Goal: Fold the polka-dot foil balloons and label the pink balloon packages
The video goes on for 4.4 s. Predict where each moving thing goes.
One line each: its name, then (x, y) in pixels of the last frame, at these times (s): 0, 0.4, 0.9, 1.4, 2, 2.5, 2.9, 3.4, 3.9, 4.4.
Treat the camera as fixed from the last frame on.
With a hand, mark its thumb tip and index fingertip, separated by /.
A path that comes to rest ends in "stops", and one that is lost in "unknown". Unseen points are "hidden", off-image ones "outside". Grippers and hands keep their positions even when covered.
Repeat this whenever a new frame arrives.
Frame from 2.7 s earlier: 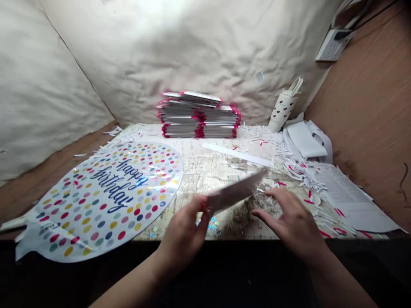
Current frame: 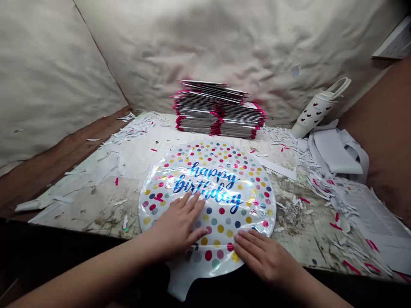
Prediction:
polka-dot birthday foil balloon: (207, 192) (217, 194) (227, 188) (248, 185) (247, 183) (243, 174) (246, 189) (245, 187) (233, 171) (229, 160)
left hand: (206, 226)/(205, 200) (193, 147)/(185, 139) (214, 223)/(214, 227) (203, 207)/(195, 185) (220, 182)/(216, 172) unknown
right hand: (249, 255)/(234, 248) (265, 256)/(246, 244) (247, 231)/(254, 236) (258, 226)/(269, 225) (257, 229)/(271, 225) (270, 201)/(270, 205) (263, 246)/(253, 229) (282, 249)/(263, 227) (286, 215)/(273, 207) (274, 192)/(270, 191)

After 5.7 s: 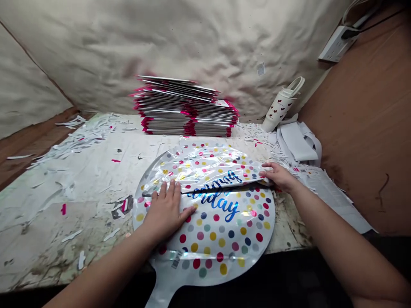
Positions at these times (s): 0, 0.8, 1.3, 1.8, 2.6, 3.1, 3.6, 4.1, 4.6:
polka-dot birthday foil balloon: (205, 174) (201, 175) (191, 165) (174, 168) (176, 164) (173, 159) (278, 73) (214, 212) (218, 214)
left hand: (195, 205)/(180, 182) (211, 206)/(197, 181) unknown
right hand: (260, 170)/(263, 164) (250, 210)/(247, 192) (165, 197)/(173, 161) (160, 212)/(154, 198) (189, 213)/(182, 186) (169, 189)/(172, 183) (296, 120)/(295, 107) (242, 221)/(229, 217) (245, 222)/(233, 219)

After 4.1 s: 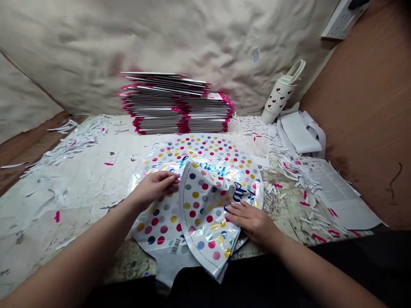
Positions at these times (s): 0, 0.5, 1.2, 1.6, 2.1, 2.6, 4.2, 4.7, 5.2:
polka-dot birthday foil balloon: (209, 214) (214, 215) (219, 212) (220, 213) (213, 193) (213, 190) (222, 194) (221, 189) (232, 187)
right hand: (239, 221)/(226, 217) (242, 223)/(230, 220) (247, 207)/(236, 207) (252, 235)/(239, 230) (248, 189)/(248, 197) (225, 221)/(230, 190) (232, 186)/(230, 174) (209, 197)/(215, 174) (369, 249)/(353, 217)

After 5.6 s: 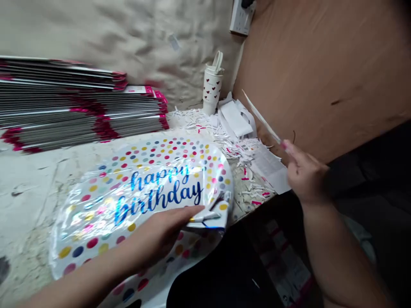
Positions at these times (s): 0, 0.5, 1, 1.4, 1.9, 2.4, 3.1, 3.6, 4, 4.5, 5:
polka-dot birthday foil balloon: (207, 216) (165, 218) (192, 179) (205, 174) (200, 195) (194, 194) (192, 192) (190, 199) (188, 198) hidden hidden
pink and white balloon package: (265, 121) (143, 196) (159, 209) (153, 226) (141, 233) (140, 235) (138, 239) (135, 236) (134, 231) (125, 218) (115, 257)
left hand: (177, 228)/(204, 211) (142, 232)/(160, 223) (154, 233)/(157, 206) (178, 201)/(182, 199) (177, 206)/(178, 206) (176, 204)/(177, 207) (180, 218)/(187, 215) (181, 213)/(182, 215) (179, 212)/(180, 214) (169, 195)/(170, 198) (133, 212)/(119, 208)
right hand: (292, 157)/(284, 141) (193, 189)/(181, 190) (195, 181)/(198, 181) (209, 181)/(211, 178) (204, 203)/(202, 195) (189, 188)/(191, 186) (190, 202)/(191, 194) (184, 190)/(191, 195) (182, 195)/(190, 189) (183, 182)/(190, 162) (173, 216)/(182, 199)

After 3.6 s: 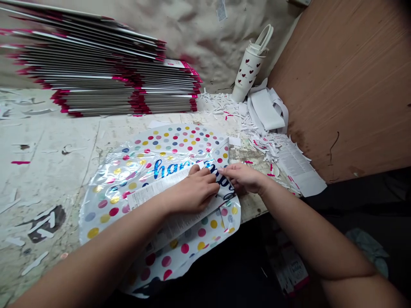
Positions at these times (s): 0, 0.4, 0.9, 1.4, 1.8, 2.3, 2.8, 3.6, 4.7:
pink and white balloon package: (172, 208) (171, 204) (169, 191) (155, 222) (197, 150) (174, 170) (196, 219) (202, 216) (174, 189)
left hand: (213, 195)/(213, 198) (212, 194)/(211, 197) (208, 177)/(206, 180) (169, 186)/(154, 179) (147, 169)/(129, 152) (168, 185)/(169, 163) (180, 200)/(177, 216) (191, 201)/(189, 224) (170, 238)/(182, 225)
right hand: (216, 174)/(223, 180) (216, 179)/(222, 175) (225, 167)/(228, 147) (212, 198)/(216, 183) (215, 179)/(210, 159) (201, 176)/(203, 147) (186, 194)/(181, 196) (199, 192)/(191, 191) (207, 218)/(197, 219)

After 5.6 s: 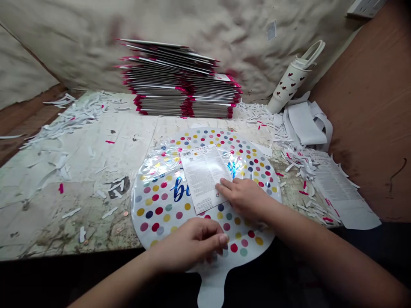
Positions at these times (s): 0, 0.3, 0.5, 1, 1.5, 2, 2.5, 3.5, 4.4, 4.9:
polka-dot birthday foil balloon: (205, 192) (205, 192) (205, 192) (205, 192) (205, 192) (205, 192) (205, 192) (202, 163) (201, 160) (197, 162)
pink and white balloon package: (207, 178) (207, 177) (202, 176) (212, 178) (212, 182) (245, 148) (157, 34) (158, 39) stops
left hand: (227, 235)/(226, 246) (218, 224)/(221, 230) (207, 198)/(210, 203) (197, 194)/(202, 200) (197, 190)/(198, 187) (194, 150)/(209, 142) (189, 59)/(191, 48) (151, 173)/(151, 184) (189, 194)/(185, 174) (224, 207)/(213, 179)
right hand: (231, 199)/(216, 189) (228, 195)/(216, 186) (218, 204)/(210, 195) (217, 215)/(211, 208) (233, 206)/(243, 214) (268, 154)/(263, 136) (255, 223)/(242, 195) (258, 169)/(259, 178) (241, 185)/(246, 167) (245, 173)/(261, 157)

